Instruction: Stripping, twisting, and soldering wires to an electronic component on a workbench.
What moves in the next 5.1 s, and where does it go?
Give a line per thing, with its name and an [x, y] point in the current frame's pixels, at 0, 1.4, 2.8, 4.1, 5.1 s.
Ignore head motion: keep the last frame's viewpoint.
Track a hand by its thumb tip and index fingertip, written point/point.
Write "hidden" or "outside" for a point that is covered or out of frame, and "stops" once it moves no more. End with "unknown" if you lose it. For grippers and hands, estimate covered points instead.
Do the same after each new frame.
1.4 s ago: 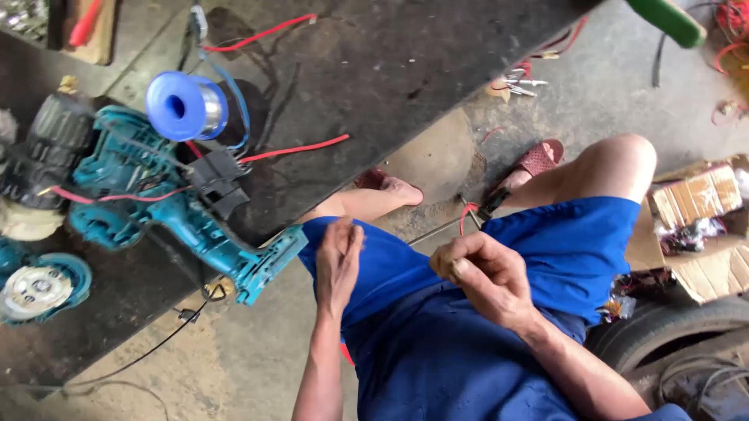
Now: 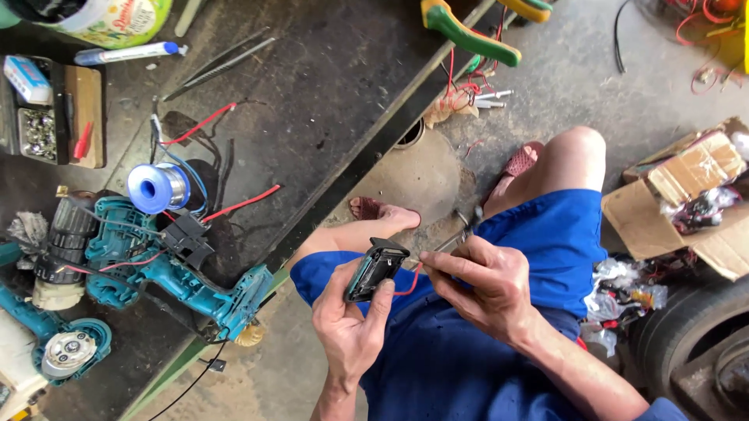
black battery adapter with red and white wires: [374, 270] [391, 279] [400, 283] [401, 278] [395, 287]
left hand: [387, 282]/[373, 264] [403, 288]/[394, 273] [414, 297]/[399, 285] [414, 283]/[404, 278] [414, 286]/[402, 284]
right hand: [429, 270]/[425, 255] [425, 274]/[428, 260] [439, 277]/[432, 268] [431, 276]/[433, 263] [433, 281]/[429, 273]

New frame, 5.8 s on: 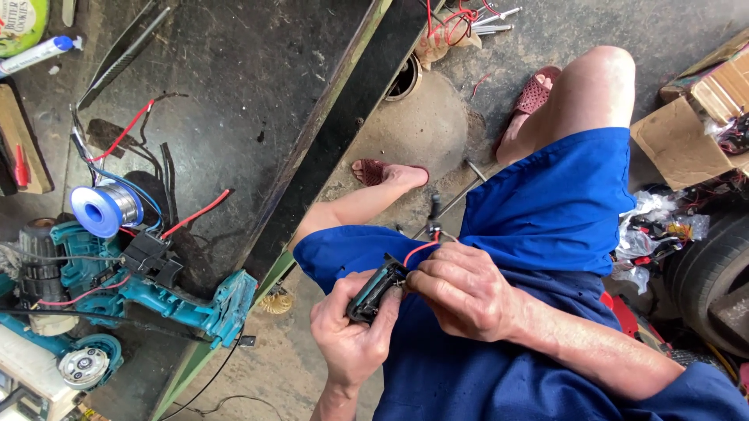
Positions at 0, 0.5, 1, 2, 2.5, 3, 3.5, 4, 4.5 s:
black battery adapter with red and white wires: [376, 291] [375, 288] [373, 286] [365, 276] [321, 283] [315, 322] [319, 318] [337, 325] [338, 329]
green and yellow long-nose pliers: outside outside outside outside outside outside [412, 308] [403, 313] [407, 321]
left hand: [399, 288]/[383, 290] [397, 285]/[384, 284] [397, 283]/[384, 281] [401, 297]/[378, 273] [343, 299]/[324, 263] [354, 351]/[309, 288] [367, 353]/[323, 276] [399, 337]/[331, 283] [394, 346]/[333, 289]
right hand: [423, 295]/[409, 277] [428, 293]/[409, 277] [418, 286]/[404, 274] [373, 297]/[373, 296] [429, 130]/[429, 50] outside [412, 334]/[421, 340] [406, 348]/[424, 329] [407, 350]/[429, 337]

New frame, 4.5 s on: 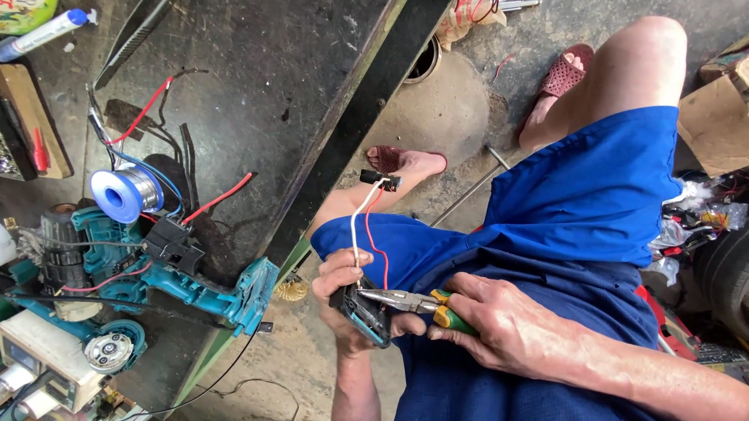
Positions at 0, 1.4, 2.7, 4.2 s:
black battery adapter with red and white wires: [363, 313] [370, 315] [367, 313] [348, 309]
green and yellow long-nose pliers: [433, 306] [441, 320] [433, 278] [456, 265]
left hand: [422, 331]/[357, 273] [432, 341]/[364, 274] [418, 353]/[362, 271] [398, 341]/[344, 271]
right hand: [433, 336]/[455, 323] [454, 335]/[470, 374] [440, 283]/[440, 265] [450, 298]/[453, 271]

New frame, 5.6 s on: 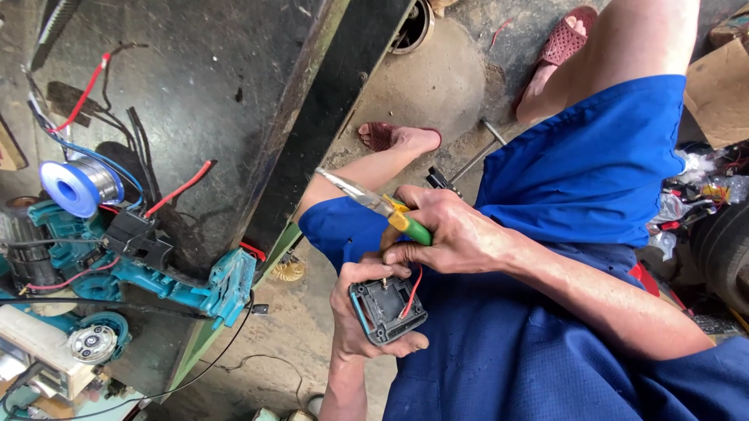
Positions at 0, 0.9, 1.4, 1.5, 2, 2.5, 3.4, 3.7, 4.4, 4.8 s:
black battery adapter with red and white wires: [387, 308] [382, 299] [387, 303] [387, 302] [389, 301] [386, 303] [388, 301] [386, 291] [349, 290] [307, 290]
green and yellow long-nose pliers: [392, 212] [440, 259] [442, 263] [442, 264] [441, 268] [439, 272] [442, 270] [442, 265] [428, 235] [454, 279]
left hand: [424, 350]/[388, 272] [428, 313]/[380, 259] [428, 330]/[384, 265] [427, 325]/[387, 262] [429, 318]/[385, 263] [422, 333]/[380, 266] [421, 326]/[381, 267] [423, 316]/[372, 242] [391, 297]/[338, 271] [339, 284]/[299, 294]
right hand: [383, 261]/[387, 252] [464, 258]/[452, 239] [463, 261]/[448, 242] [463, 261]/[448, 243] [456, 270]/[441, 242] [450, 277]/[438, 253] [451, 268]/[435, 246] [462, 263]/[461, 256] [448, 228]/[423, 202] [448, 301]/[450, 291]

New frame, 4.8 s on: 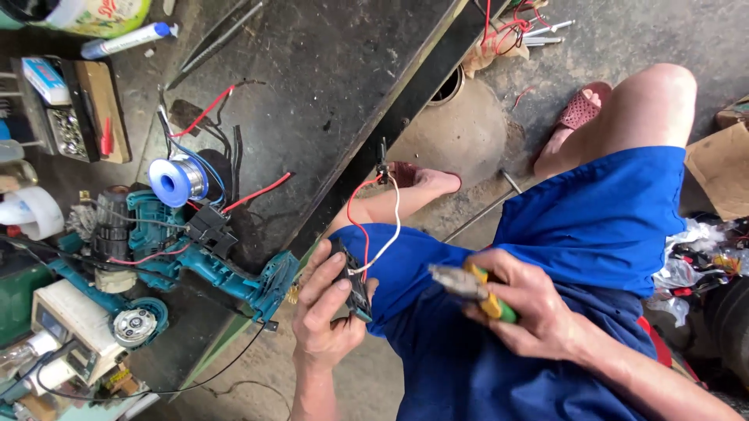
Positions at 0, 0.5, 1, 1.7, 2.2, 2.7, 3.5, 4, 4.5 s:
black battery adapter with red and white wires: [350, 284] [338, 287] [350, 285] [356, 270] [332, 243] [312, 245] [330, 252] [318, 195] [226, 57]
green and yellow long-nose pliers: [477, 290] [432, 347] [423, 331] [421, 313] [478, 318] [436, 268] [419, 261] [402, 247] [349, 159]
left hand: [375, 286]/[347, 284] [357, 271]/[341, 315] [374, 269]/[350, 318] [388, 259]/[346, 298] [372, 260]/[301, 222] [336, 265]/[296, 190] [326, 277]/[333, 202] [299, 240]/[299, 167] [203, 91]/[178, 26]
right hand: [472, 308]/[473, 301] [447, 387]/[428, 397] [425, 369]/[423, 363] [419, 347]/[448, 341] [482, 360]/[484, 348] [464, 265]/[463, 254] [451, 260]/[456, 245] [421, 267]/[442, 264] [345, 204]/[377, 204]

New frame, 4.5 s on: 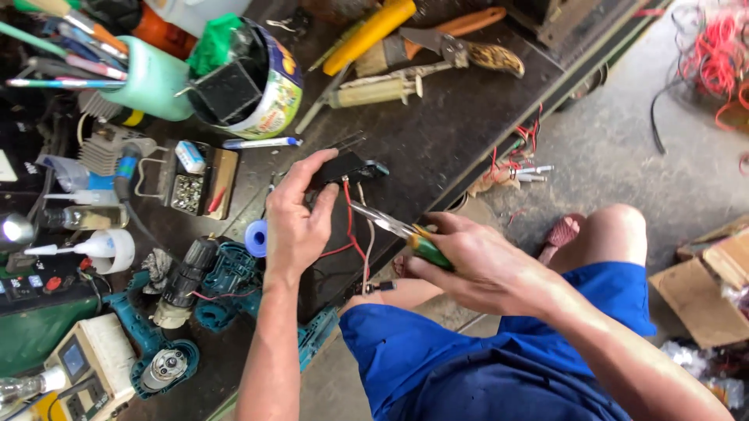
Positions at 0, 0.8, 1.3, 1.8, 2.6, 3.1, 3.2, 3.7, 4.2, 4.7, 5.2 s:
black battery adapter with red and white wires: [349, 168] [336, 164] [332, 168] [329, 173] [297, 183] [296, 181] [299, 180] [249, 221] stops
green and yellow long-nose pliers: [412, 236] [413, 125] stops
blue and black soldering iron: [125, 168] [125, 168] [125, 168] [125, 168] [125, 168] [125, 168] [125, 168] [125, 168] [125, 168] [101, 181] [298, 153]
left hand: [332, 184]/[335, 151] [326, 180]/[321, 138] [321, 183]/[309, 134] [327, 188]/[315, 142] [320, 196]/[306, 165] [323, 195]/[306, 167] [319, 193]/[299, 161] [294, 301]/[267, 275] [238, 378]/[237, 361] [176, 351]/[171, 338] [268, 247]/[240, 226]
right hand: [409, 264]/[424, 270] [500, 276]/[507, 279] unknown

